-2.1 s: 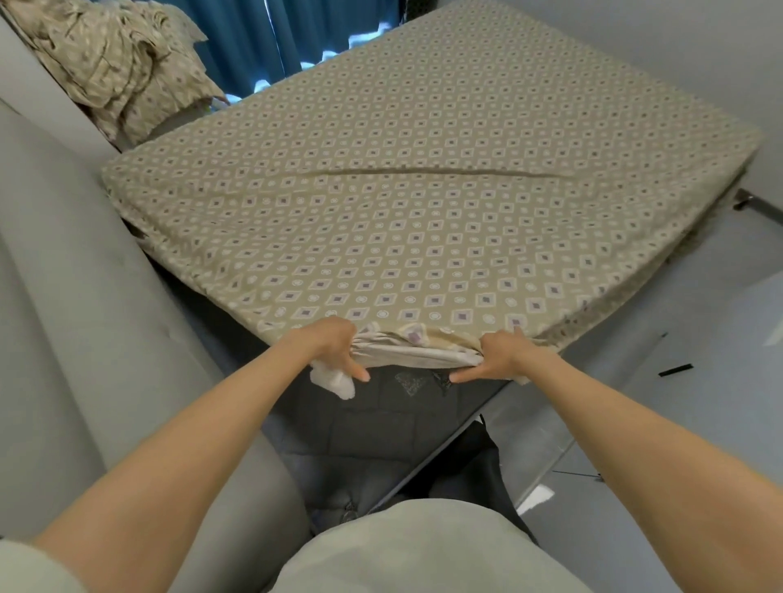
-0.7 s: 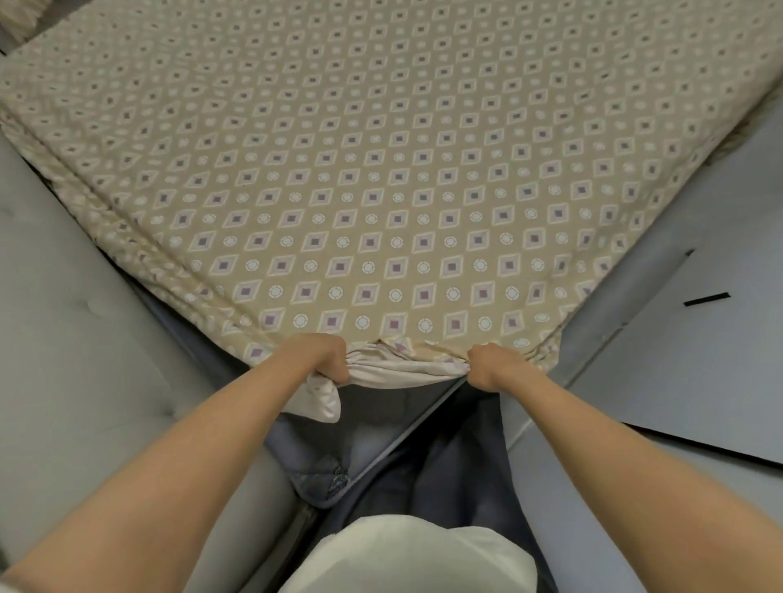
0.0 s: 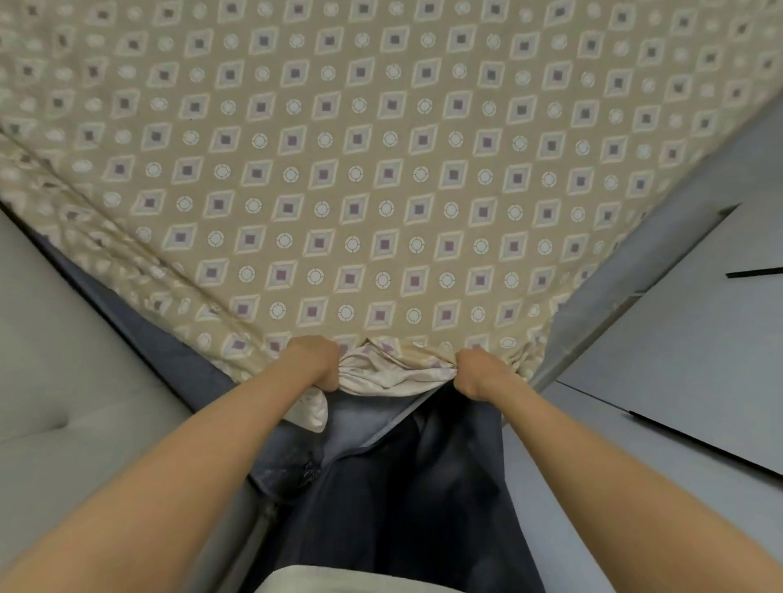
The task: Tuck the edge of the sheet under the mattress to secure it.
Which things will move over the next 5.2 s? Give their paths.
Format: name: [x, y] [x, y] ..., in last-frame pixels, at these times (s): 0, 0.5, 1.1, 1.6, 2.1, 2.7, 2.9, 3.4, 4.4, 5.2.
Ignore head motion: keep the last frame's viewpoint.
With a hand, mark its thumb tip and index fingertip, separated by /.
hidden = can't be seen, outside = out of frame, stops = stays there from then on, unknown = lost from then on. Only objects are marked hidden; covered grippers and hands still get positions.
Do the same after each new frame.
beige diamond-patterned bed sheet: [391, 159] [379, 152] [311, 10] [182, 148] [254, 256] [293, 300] [315, 319] [333, 360] [313, 367] [293, 379]
left hand: [327, 375]/[324, 366] [345, 364]/[343, 334] [235, 330]/[242, 349] [278, 455]/[285, 449] [384, 382]/[369, 379] [397, 447]/[390, 443] [402, 479]/[403, 471] [387, 508]/[377, 515] [297, 536]/[287, 543] [309, 530]/[294, 537]
right hand: [463, 371]/[461, 364] [462, 349]/[452, 333] [360, 279]/[348, 280] [281, 352]/[281, 350] [306, 390]/[305, 365] [309, 414]/[312, 434] [305, 454]/[314, 460] [308, 497]/[306, 514] [244, 465]/[243, 464] [280, 476]/[271, 476]

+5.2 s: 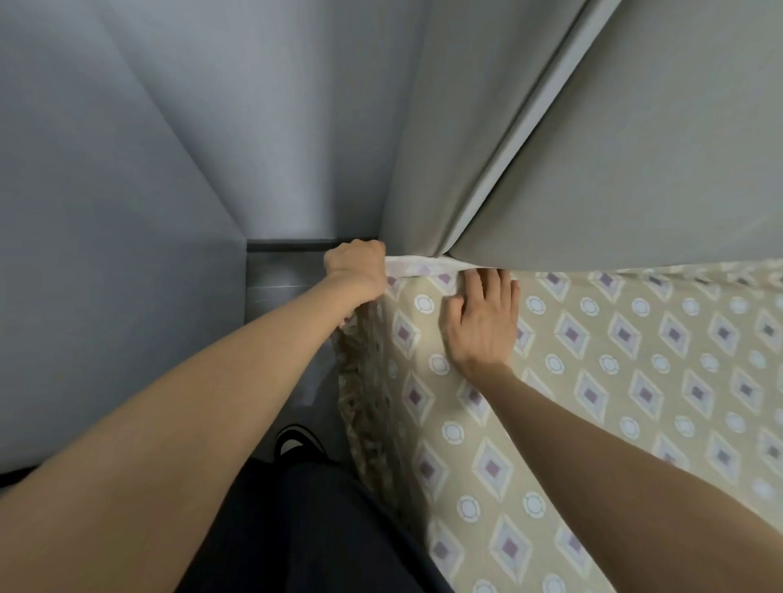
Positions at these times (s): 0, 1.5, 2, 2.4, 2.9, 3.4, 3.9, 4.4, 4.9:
beige diamond-patterned bed sheet: [575, 397] [588, 382] [603, 378] [649, 412] [666, 412] [653, 392] [662, 400] [707, 432] [717, 430]
left hand: [376, 278]/[376, 256] [424, 281]/[415, 288] [413, 274]/[415, 283] [485, 308]/[452, 286] [609, 319]/[595, 273] [631, 293]/[612, 259] [628, 303]/[617, 262] [632, 331]/[644, 321] [656, 344]/[678, 320]
right hand: [462, 297]/[464, 286] [456, 280]/[452, 270] [468, 296]/[454, 267] [576, 313]/[565, 284] [684, 305]/[702, 278] [665, 273]/[673, 260] [680, 269]/[659, 270] [711, 324]/[706, 302] [776, 288]/[759, 292]

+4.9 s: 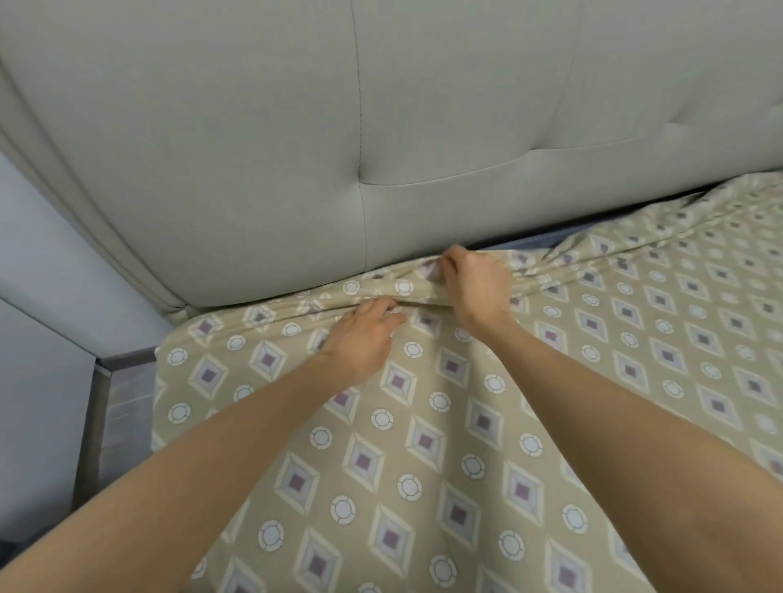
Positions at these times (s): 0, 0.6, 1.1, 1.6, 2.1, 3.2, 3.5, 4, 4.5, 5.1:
beige diamond-patterned bed sheet: [471, 397] [461, 388] [450, 388] [439, 385] [427, 391] [398, 397] [386, 408] [369, 410] [406, 411] [495, 374]
left hand: [388, 330]/[406, 306] [382, 295]/[367, 302] [379, 286]/[368, 295] [382, 279]/[370, 281] [349, 287]/[350, 284] [288, 305]/[298, 293] [236, 324]/[238, 308] [232, 325]/[216, 325] [239, 344]/[231, 312] [427, 303]/[430, 266]
right hand: [453, 256]/[454, 264] [450, 283]/[453, 264] [428, 285]/[431, 274] [427, 260]/[436, 268] [409, 267]/[415, 275] [334, 289]/[341, 295] [290, 301]/[295, 303] [271, 305]/[284, 313] [353, 302]/[347, 287] [514, 279]/[512, 263]

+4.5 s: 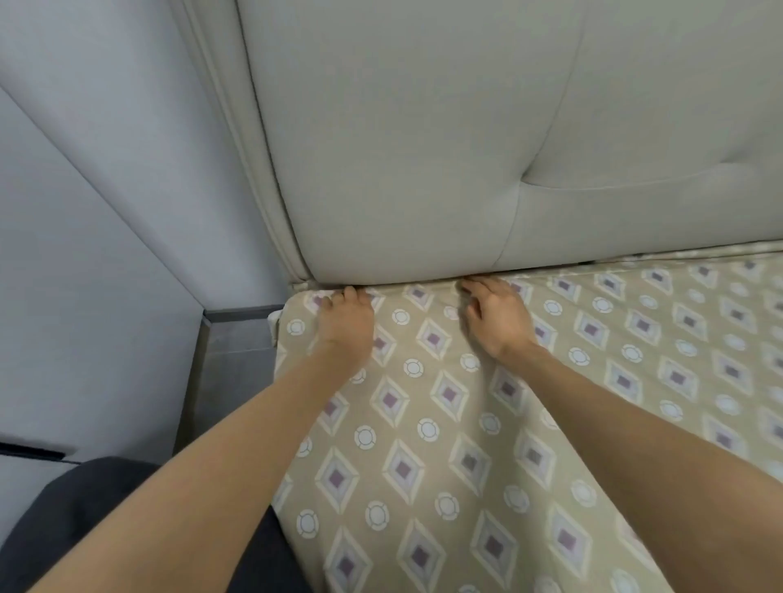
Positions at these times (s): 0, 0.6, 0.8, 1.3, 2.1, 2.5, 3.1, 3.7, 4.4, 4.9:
beige diamond-patterned bed sheet: [514, 422] [611, 401] [633, 395] [629, 372] [628, 369] [613, 387] [546, 395] [479, 402] [436, 393] [415, 393]
left hand: [355, 323]/[350, 290] [546, 313]/[553, 275] [593, 306]/[600, 274] [630, 286]/[609, 258] [612, 264]/[590, 271] [539, 275]/[530, 275] [379, 305]/[380, 285] [309, 307]/[300, 301] [282, 312]/[287, 323] [290, 330]/[284, 329]
right hand: [471, 299]/[463, 283] [650, 303]/[647, 284] [683, 279]/[678, 271] [669, 258]/[665, 267] [646, 252]/[649, 248] [596, 268]/[588, 271] [446, 288]/[449, 284] [355, 298]/[366, 298] [308, 298]/[301, 302] [295, 297]/[295, 304]

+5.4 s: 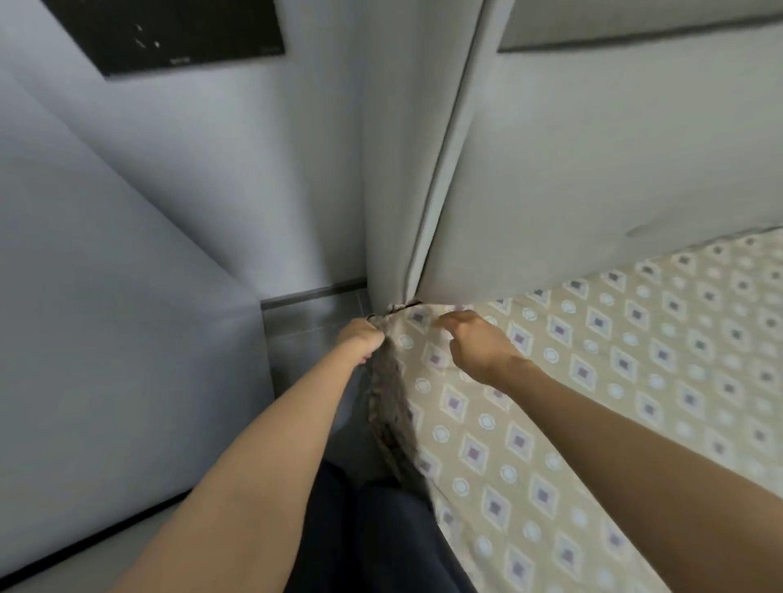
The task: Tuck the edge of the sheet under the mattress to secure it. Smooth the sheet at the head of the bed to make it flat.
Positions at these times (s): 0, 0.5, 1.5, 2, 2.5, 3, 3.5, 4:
left hand: [378, 334]/[378, 340] [676, 247]/[677, 262] unknown
right hand: [458, 336]/[434, 312] outside unknown

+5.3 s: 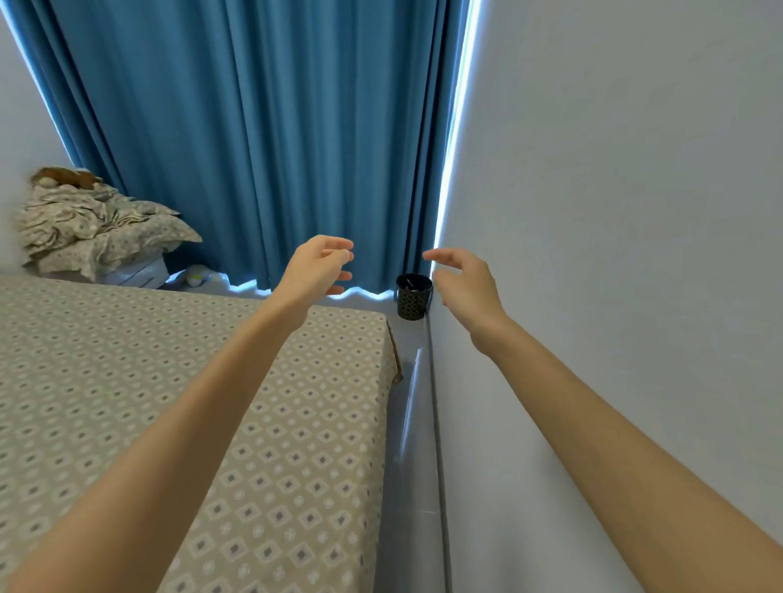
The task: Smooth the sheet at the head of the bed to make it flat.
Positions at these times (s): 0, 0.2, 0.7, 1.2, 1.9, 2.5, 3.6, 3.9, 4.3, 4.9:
left hand: [341, 249]/[352, 240] [347, 196]/[355, 191] [347, 154]/[351, 152] [352, 125]/[355, 124] [321, 130]/[323, 128] [237, 138]/[233, 138] [4, 169]/outside outside outside outside
right hand: [441, 271]/[425, 247] [416, 217]/[401, 201] [396, 159]/[386, 151] [389, 134]/[380, 128] [356, 128]/[348, 122] [259, 129]/[251, 127] [31, 163]/[20, 167] outside outside outside

